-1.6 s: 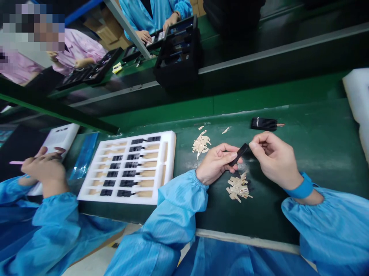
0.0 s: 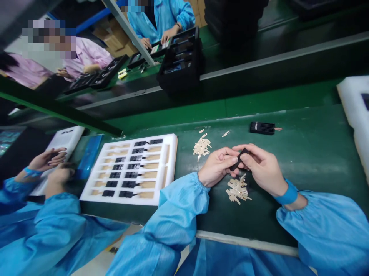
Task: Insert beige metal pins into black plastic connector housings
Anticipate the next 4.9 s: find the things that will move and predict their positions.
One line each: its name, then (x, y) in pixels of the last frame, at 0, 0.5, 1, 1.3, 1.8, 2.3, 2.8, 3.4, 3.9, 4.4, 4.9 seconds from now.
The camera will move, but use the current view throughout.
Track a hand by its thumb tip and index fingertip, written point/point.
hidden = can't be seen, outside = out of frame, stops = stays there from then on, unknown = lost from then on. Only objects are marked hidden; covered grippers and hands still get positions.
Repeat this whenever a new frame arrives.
flat black plastic housing: (238, 159) (219, 161) (221, 160) (223, 165) (240, 116) stops
flat black plastic housing: hidden hidden hidden hidden (266, 129) (236, 150) (225, 140) (225, 140) (233, 153) (231, 152) (226, 149)
small black flexible contact strip: hidden hidden hidden hidden hidden (234, 172) (235, 174) (237, 164) (240, 154) (238, 154) (236, 155)
left hand: (239, 158)/(238, 156) (241, 155)/(239, 153) (243, 155)/(240, 153) (236, 150)/(237, 154) (235, 150)/(238, 154) (236, 151)/(237, 146) (224, 143)/(226, 141) (227, 145)/(227, 143) (243, 158)/(242, 153) (239, 158)/(236, 159) (235, 151)/(234, 149)
right hand: (239, 154)/(234, 151) (243, 147)/(243, 147) (245, 145)/(244, 147) (243, 149)/(249, 151) (269, 132)/(270, 128) (249, 146)/(247, 145) (236, 174)/(233, 171) (242, 155)/(246, 158) (240, 152)/(242, 150) (243, 152)/(242, 154) (240, 155)/(240, 157)

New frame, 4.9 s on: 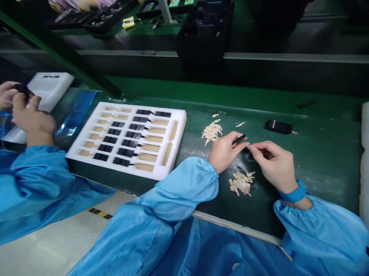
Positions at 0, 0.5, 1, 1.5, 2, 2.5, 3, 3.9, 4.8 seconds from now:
flat black plastic housing: (238, 140) (238, 140) (243, 147) (245, 147) (225, 131) (239, 143) (241, 146) (230, 132) (242, 146)
small black flexible contact strip: (248, 148) (248, 145) (250, 151) (250, 152) (255, 142) (252, 153) (249, 151) (238, 150) (252, 146)
left hand: (248, 143)/(245, 142) (242, 143)/(242, 145) (247, 149)/(247, 149) (248, 149)/(246, 150) (228, 133)/(225, 137) (250, 149)/(249, 149) (246, 149)/(245, 149) (243, 132)/(237, 134) (245, 149)/(243, 141)
right hand: (252, 149)/(251, 151) (254, 147)/(252, 150) (253, 148)/(251, 151) (254, 148)/(252, 151) (258, 145)/(257, 147) (256, 150)/(255, 154) (252, 149)/(250, 151) (242, 152)/(240, 153) (253, 145)/(252, 152)

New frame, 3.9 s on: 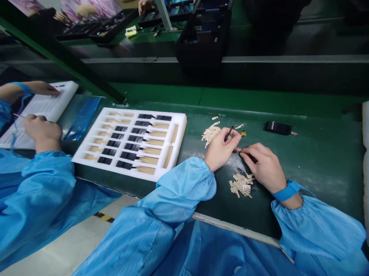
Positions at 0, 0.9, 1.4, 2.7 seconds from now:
flat black plastic housing: (229, 134) (241, 147) (239, 140) (248, 145)
small black flexible contact strip: (238, 151) (251, 148) (256, 145) (252, 147)
left hand: (242, 134)/(236, 136) (244, 150)/(242, 142) (242, 144)/(246, 143) (245, 147)/(250, 143)
right hand: (242, 153)/(239, 154) (251, 146)/(252, 154) (256, 146)/(258, 145) (255, 146)/(254, 147)

